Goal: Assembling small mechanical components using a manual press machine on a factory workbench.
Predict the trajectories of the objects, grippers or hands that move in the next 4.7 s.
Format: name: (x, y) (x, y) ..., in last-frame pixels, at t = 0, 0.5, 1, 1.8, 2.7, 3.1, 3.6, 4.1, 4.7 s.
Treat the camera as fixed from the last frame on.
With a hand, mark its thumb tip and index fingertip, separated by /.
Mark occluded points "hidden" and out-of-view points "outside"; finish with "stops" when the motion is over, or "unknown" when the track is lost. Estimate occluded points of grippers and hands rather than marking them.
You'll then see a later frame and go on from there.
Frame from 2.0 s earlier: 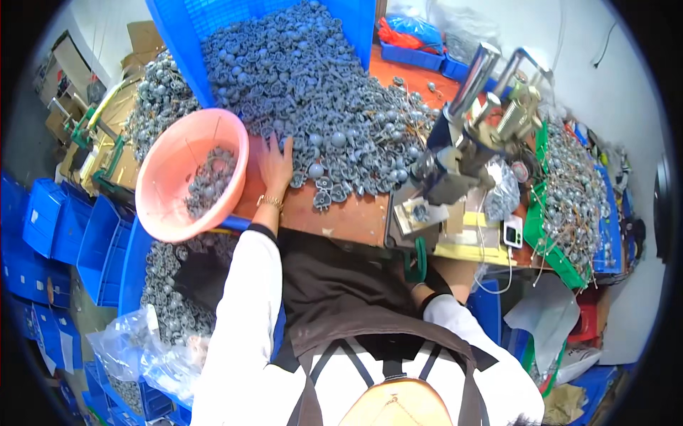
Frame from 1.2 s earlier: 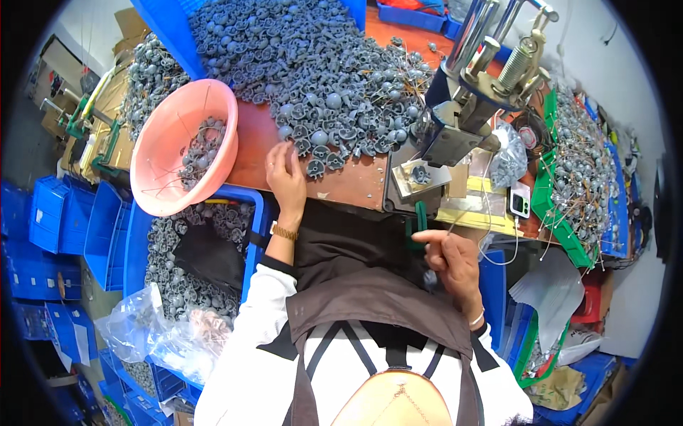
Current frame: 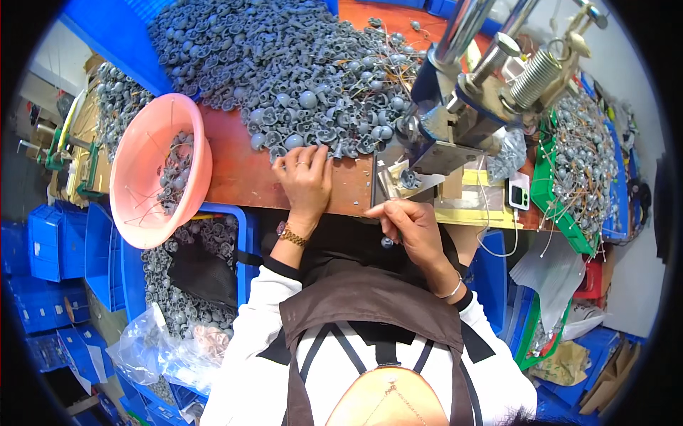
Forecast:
press lever with red ball knob: hidden hidden hidden hidden hidden hidden (520, 92) (467, 46) (467, 46)
wire with gray ball end: (386, 242) (367, 200) (370, 210) (387, 236) (399, 225) (403, 212) (263, 175) (133, 146) hidden
gray plastic half shell: hidden (340, 173) (352, 194) (383, 208) (404, 178) (404, 175) hidden hidden hidden
left hand: (332, 159)/(327, 147) (333, 187)/(333, 171) (341, 201)/(350, 186) (358, 206)/(365, 188) (394, 188)/(397, 174) (398, 188)/(402, 174) (380, 203)/(376, 210) (159, 162)/(163, 144) (333, 173)/(335, 162)
right hand: (388, 205)/(371, 213) (375, 207)/(379, 211) (378, 218)/(376, 218) (400, 206)/(396, 198) (434, 182)/(433, 184) (531, 82)/(527, 60) (547, 169)/(557, 154) (568, 162)/(572, 164) (592, 165)/(591, 155)

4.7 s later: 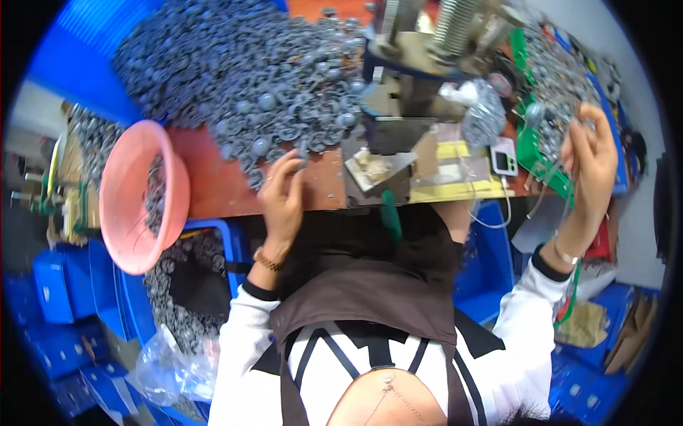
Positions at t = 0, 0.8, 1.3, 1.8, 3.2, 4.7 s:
wire with gray ball end: (537, 115) (384, 245) (345, 256) (333, 257) (372, 243) (340, 199)
gray plastic half shell: (302, 155) (392, 157) (380, 165) stops
left hand: (305, 171)/(305, 159) (397, 169)/(387, 161) (114, 281)/(111, 276) (162, 258)/(158, 258) (305, 151)/(305, 139) (334, 189)/(342, 181)
right hand: (576, 120)/(574, 109) (417, 241)/(415, 244) (371, 240)/(369, 244) (359, 229)/(355, 236) (374, 225)/(360, 224) (358, 201)/(360, 211)

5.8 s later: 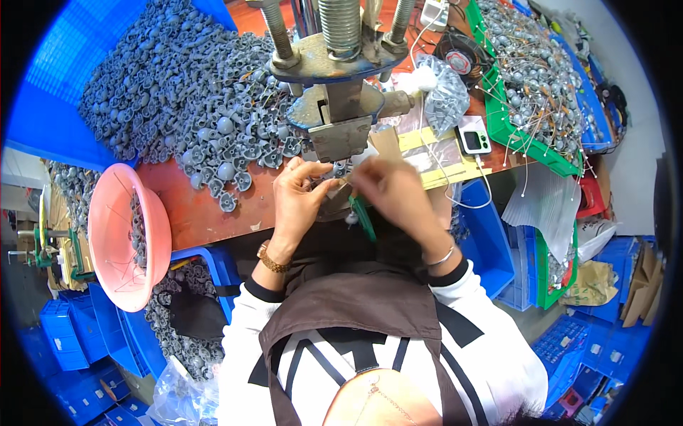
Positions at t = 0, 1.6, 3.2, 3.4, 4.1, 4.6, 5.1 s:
wire with gray ball end: (351, 218) (141, 234) hidden hidden hidden hidden hidden
wire with gray ball end: hidden hidden (504, 92) (360, 261) (356, 250) (304, 191) (311, 205)
gray plastic half shell: hidden hidden hidden hidden hidden (283, 174) (303, 198)
left hand: (336, 182)/(329, 167) (164, 199)/(162, 184) (332, 169)/(320, 150) (352, 172)/(332, 159) (265, 162)/(258, 156) (282, 185)/(273, 172) (301, 206)/(303, 188)
right hand: (369, 168)/(372, 165) (530, 74)/(527, 70) (624, 74)/(607, 62) (476, 226)/(463, 225) (344, 236)/(351, 246) (314, 199)/(325, 209) (316, 199)/(315, 212)

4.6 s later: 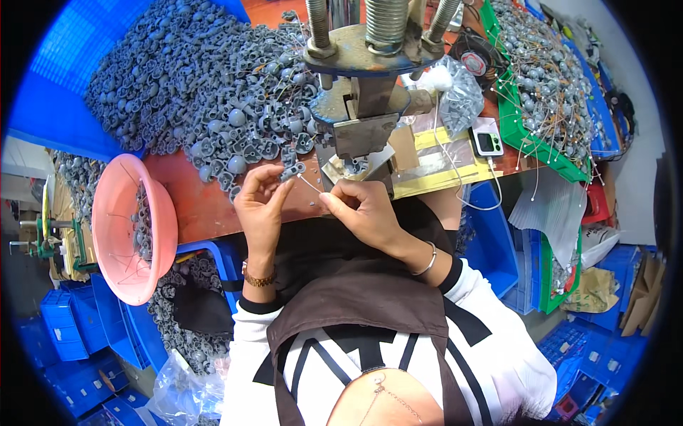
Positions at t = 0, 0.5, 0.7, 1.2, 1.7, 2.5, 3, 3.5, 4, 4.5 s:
press lever with red ball knob: hidden hidden hidden hidden hidden (398, 19) (385, 54) stops
wire with gray ball end: (315, 189) (321, 203) (351, 233) (363, 216) (360, 216) (360, 215) (110, 196) hidden hidden hidden
wire with gray ball end: hidden hidden hidden hidden hidden hidden hidden (577, 29) (516, 89) (327, 245)
gray plastic half shell: (355, 166) (355, 166) (355, 166) (355, 166) (355, 166) (344, 174) hidden hidden hidden hidden
gray plastic half shell: (292, 170) (314, 196) (335, 201) (347, 185) (350, 164) (341, 171) hidden hidden hidden hidden
gray plastic half shell: hidden hidden hidden hidden hidden hidden (235, 197) (252, 185) (354, 162) (352, 167)
left hand: (291, 182)/(282, 169) (311, 204)/(314, 186) (301, 199)/(303, 188) (345, 200)/(338, 182) (343, 177)/(342, 165) (334, 193)/(329, 202) (129, 234)/(122, 215) (258, 195)/(256, 187) (356, 173)/(357, 162) (283, 150)/(287, 140)
right hand: (325, 197)/(336, 207) (327, 197)/(326, 210) (343, 187)/(337, 196) (353, 186)/(353, 184) (401, 121)/(398, 120) (514, 47)/(512, 42) (552, 21)/(545, 23) (601, 32)/(592, 27) (539, 135)/(521, 151) (355, 273)/(360, 279)

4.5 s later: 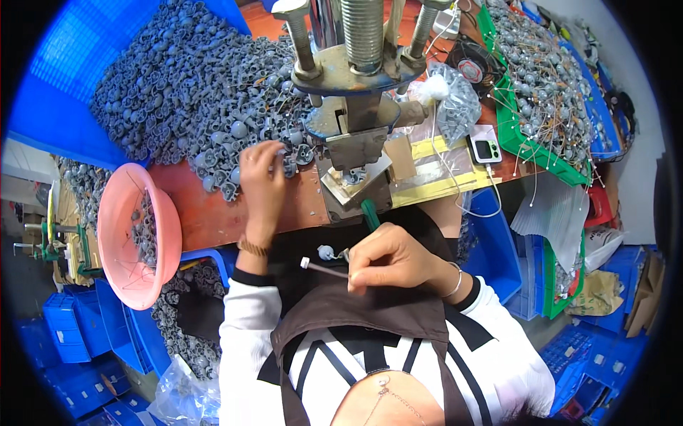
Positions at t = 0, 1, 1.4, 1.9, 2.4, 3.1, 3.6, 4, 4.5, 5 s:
press lever with red ball knob: (386, 65) (386, 65) (386, 65) (386, 65) (418, 90) (484, 157) (396, 80) stops
wire with gray ball end: (327, 252) (318, 192) (327, 205) (363, 229) (363, 225) (362, 224) (116, 192) hidden hidden hidden
wire with gray ball end: hidden hidden hidden hidden hidden hidden hidden (452, 90) (422, 76) (415, 193)
gray plastic half shell: (280, 152) (297, 173) (325, 192) (348, 200) (346, 176) (345, 180) hidden hidden hidden hidden
gray plastic half shell: hidden hidden hidden hidden hidden hidden hidden (275, 166) (272, 172) (351, 174)
left hand: (287, 160)/(290, 150) (283, 175)/(283, 168) (316, 197)/(319, 189) (328, 205)/(316, 187) (344, 185)/(340, 173) (338, 196)/(331, 193) (117, 235)/(117, 214) (276, 172)/(274, 160) (273, 173)/(272, 158) (365, 179)/(344, 163)
right hand: (354, 281)/(358, 287) (329, 204)/(341, 214) (333, 199)/(331, 211) (348, 199)/(349, 196) (379, 166)/(383, 170) (447, 133)/(463, 110) (404, 96)/(400, 90) (472, 48)/(446, 52) (491, 56)/(463, 55) (481, 141)/(455, 143)

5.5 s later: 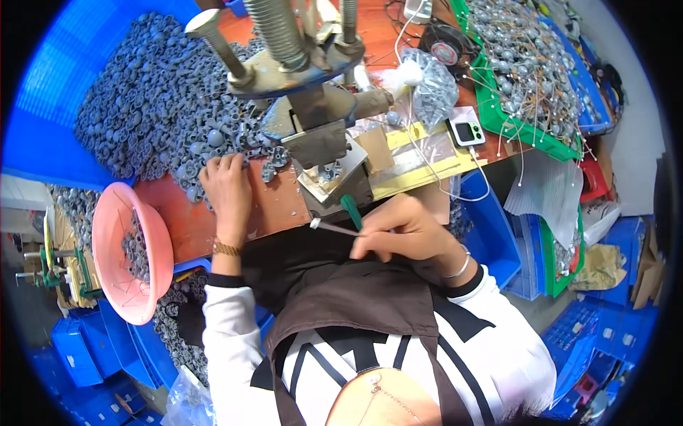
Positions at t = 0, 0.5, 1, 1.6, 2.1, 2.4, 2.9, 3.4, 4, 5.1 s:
press lever with red ball knob: (361, 71) (361, 71) (361, 71) (361, 71) (361, 71) (361, 71) (361, 71) (427, 227) (359, 58) (359, 58)
wire with gray ball end: (347, 232) (317, 211) (333, 204) (375, 220) (351, 200) (342, 214) (339, 211) (338, 207) (97, 211) hidden
wire with gray ball end: (393, 118) (393, 118) (393, 118) (393, 118) (393, 118) (393, 118) (393, 118) (393, 118) (394, 117) (405, 205)
gray plastic half shell: hidden (273, 168) (313, 193) (300, 200) (341, 186) (334, 195) (327, 170) (327, 171) hidden hidden
left hand: (245, 167)/(243, 154) (269, 178)/(268, 165) (303, 202)/(309, 188) (273, 211)/(286, 196) (238, 213)/(243, 192) (331, 208)/(324, 194) (324, 182)/(322, 169) (325, 179)/(318, 172) (106, 266)/(108, 247) (316, 179)/(321, 166)
right hand: (367, 238)/(361, 249) (337, 218)/(341, 216) (343, 211)/(354, 215) (355, 182)/(349, 184) (348, 180)/(340, 180) (334, 197)/(332, 187) (367, 136)/(364, 132) (378, 219)/(400, 200) (405, 106)/(412, 107) (415, 175)/(406, 176)

